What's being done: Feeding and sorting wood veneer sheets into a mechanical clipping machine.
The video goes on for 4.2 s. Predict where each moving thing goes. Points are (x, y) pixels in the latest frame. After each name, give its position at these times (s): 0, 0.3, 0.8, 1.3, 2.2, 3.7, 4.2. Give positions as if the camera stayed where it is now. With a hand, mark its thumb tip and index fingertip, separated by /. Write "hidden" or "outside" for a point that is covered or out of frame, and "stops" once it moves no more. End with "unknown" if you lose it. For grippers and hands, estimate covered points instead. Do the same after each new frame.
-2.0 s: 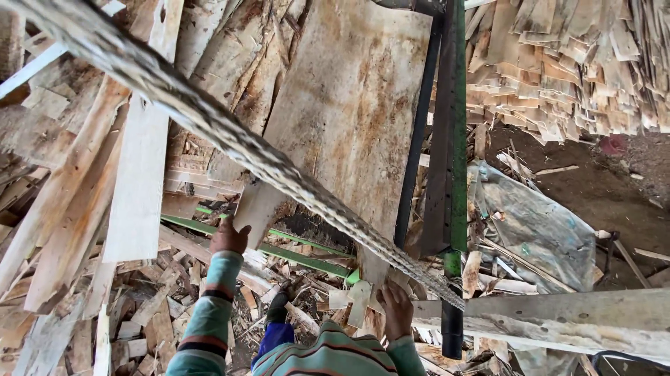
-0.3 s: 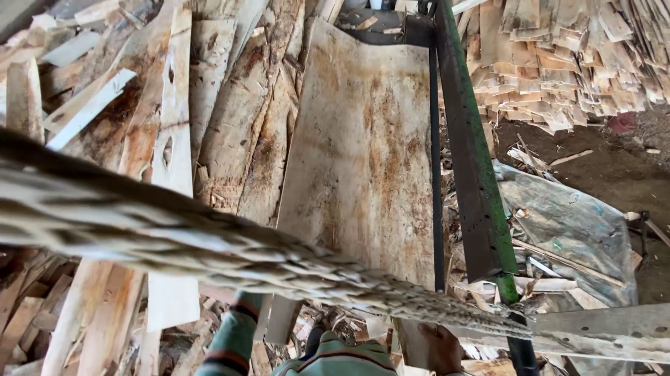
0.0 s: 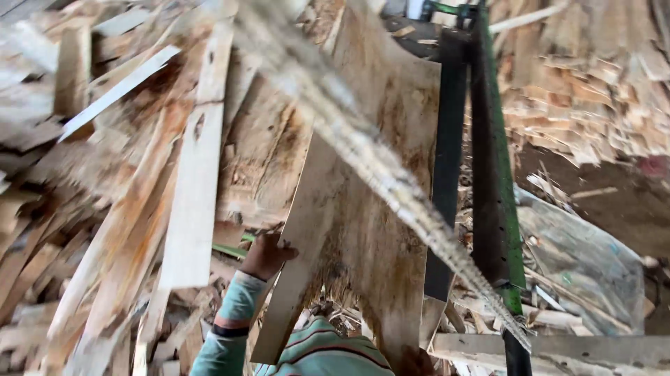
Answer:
wide stained veneer sheet with notched end: (361, 193) (322, 175) (117, 180) outside outside hidden hidden
narrow pale veneer strip with knot holes: (201, 157) (201, 157) (201, 157) (201, 157) (201, 157) (356, 230) (434, 235)
left hand: (293, 255)/(286, 248) (249, 280)/(250, 267) (63, 355)/(57, 345) outside (250, 250)/(226, 231) (316, 317)/(314, 293) (382, 352)/(380, 333)

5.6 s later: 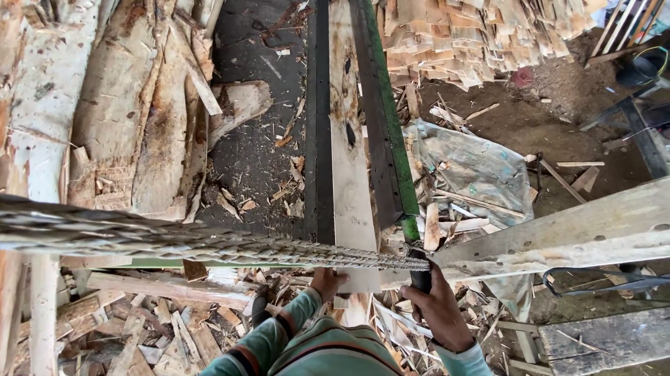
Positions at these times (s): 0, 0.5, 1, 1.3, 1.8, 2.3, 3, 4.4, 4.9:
narrow pale veneer strip with knot holes: (350, 151) (348, 147) (341, 133) (342, 130) (346, 128) (345, 130) (317, 141) (215, 161) outside
green clipper blade lever with black handle: (385, 131) (381, 130) (369, 120) (379, 109) (377, 127) (367, 132) (380, 121) hidden (322, 100)
left hand: (348, 277)/(345, 267) (347, 271)/(346, 258) (343, 234)/(341, 221) (345, 218)/(343, 206) (346, 221)/(340, 209) (345, 224)/(337, 213) (287, 268)/(288, 248) (250, 255)/(241, 249) (49, 274)/(41, 264)
right hand: (404, 290)/(413, 259) (401, 281)/(410, 260) (389, 272)/(402, 254) (406, 263)/(418, 238) (404, 273)/(414, 255) (380, 285)/(392, 275) (401, 279)/(411, 267) unknown

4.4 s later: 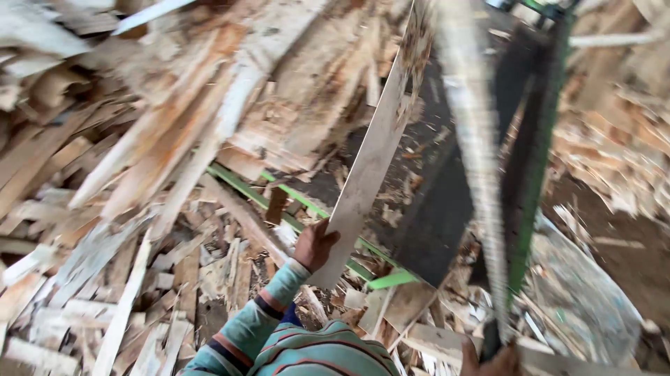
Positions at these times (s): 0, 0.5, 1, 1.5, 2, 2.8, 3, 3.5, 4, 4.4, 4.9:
narrow pale veneer strip with knot holes: (379, 146) (147, 47) outside outside outside outside outside outside outside hidden hidden
split orange-brown veneer strip: (162, 110) (162, 110) (162, 110) (162, 110) (211, 53) (208, 47) (252, 65) (265, 64) (322, 90) (374, 174) (410, 203)
left hand: (338, 235)/(333, 225) (219, 156)/(218, 147) (198, 159)/(174, 134) (187, 165)/(158, 148) (157, 164)/(148, 161) (252, 212)/(243, 185) (259, 209)/(245, 171) (245, 196)/(244, 154) (297, 189)/(296, 156) (322, 240)/(330, 227) (338, 267)/(342, 259)

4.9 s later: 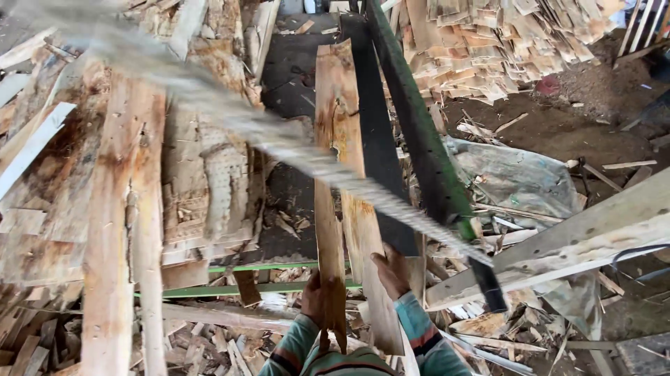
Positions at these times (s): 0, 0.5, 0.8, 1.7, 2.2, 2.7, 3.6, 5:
split orange-brown veneer strip: (343, 188) (392, 162) (380, 162) (381, 135) (375, 134) (368, 136) (385, 126) (397, 124)
green clipper blade lever with black handle: (419, 131) (419, 131) (415, 127) (418, 115) (416, 118) (409, 119) (418, 126) (421, 133)
left hand: (333, 278)/(332, 269) (361, 283)/(359, 278) (365, 278)/(364, 273) (378, 252)/(379, 242) (382, 259)/(382, 248) (378, 247)/(375, 237) (379, 242)/(379, 236) (371, 218)/(370, 213)
right hand: (372, 253)/(378, 240) (447, 267)/(438, 260) (474, 266)/(463, 249) (469, 262)/(472, 250) (471, 268)/(472, 257) (470, 268)/(469, 256) (472, 273)/(478, 269) (468, 274)/(472, 262)

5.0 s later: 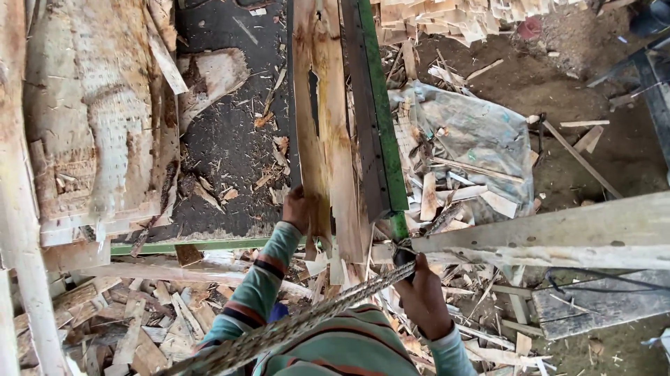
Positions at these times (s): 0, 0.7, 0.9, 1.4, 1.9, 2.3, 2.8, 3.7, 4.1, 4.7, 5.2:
split orange-brown veneer strip: (325, 115) (331, 109) (326, 108) (325, 105) (302, 120) (293, 119) (288, 120) (312, 132) (307, 127) (314, 126) (309, 120)
green clipper blade lever with black handle: (375, 110) (370, 112) (363, 110) (363, 120) (361, 110) (366, 104) stops
left hand: (316, 195)/(316, 189) (326, 186)/(326, 176) (326, 185)/(325, 175) (325, 182)/(325, 174) (284, 206)/(284, 199) (285, 222)/(264, 201) (307, 208)/(299, 192) (295, 242)/(293, 234) (292, 307)/(300, 298) (310, 260)/(305, 250) (301, 236)/(296, 222)
right hand: (398, 277)/(406, 263) (390, 272)/(400, 261) (381, 272)/(394, 259) (373, 263)/(390, 250) (386, 278)/(399, 263) (376, 289)/(372, 287) (362, 295)/(358, 288) (351, 289)/(350, 290) (314, 293)/(310, 290) (332, 328)/(325, 325) (391, 322)/(386, 321)

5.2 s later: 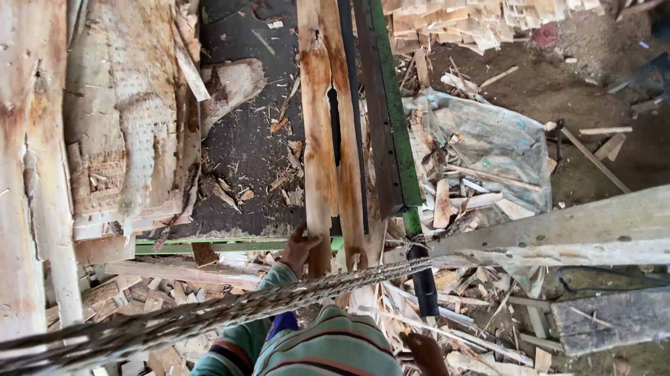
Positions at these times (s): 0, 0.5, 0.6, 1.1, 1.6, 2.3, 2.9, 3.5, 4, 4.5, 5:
split orange-brown veneer strip: (330, 125) (335, 129) (336, 125) (335, 120) (340, 121) (337, 127) (341, 142) (341, 145) (356, 144) (341, 168) (250, 125)
green clipper blade lever with black handle: (387, 110) (386, 104) (386, 104) (381, 105) (378, 108) (380, 119) (400, 123) stops
left hand: (320, 238)/(316, 224) (302, 238)/(313, 231) (315, 238)/(313, 221) (327, 225)/(323, 208) (330, 227)/(322, 212) (326, 225)/(319, 210) (325, 256)/(328, 246) (337, 279)/(337, 271) (343, 216)/(342, 222) (329, 138)/(327, 135) (209, 108)/(216, 99)
right hand: (410, 327)/(404, 326) (405, 270)/(408, 248) (405, 271)/(409, 250) (411, 276)/(415, 272) (401, 268)/(405, 266) (397, 276)/(403, 272) (385, 287)/(389, 274) (360, 276)/(372, 275) (363, 298)/(363, 265) (388, 343)/(384, 320) (386, 291)/(400, 270)

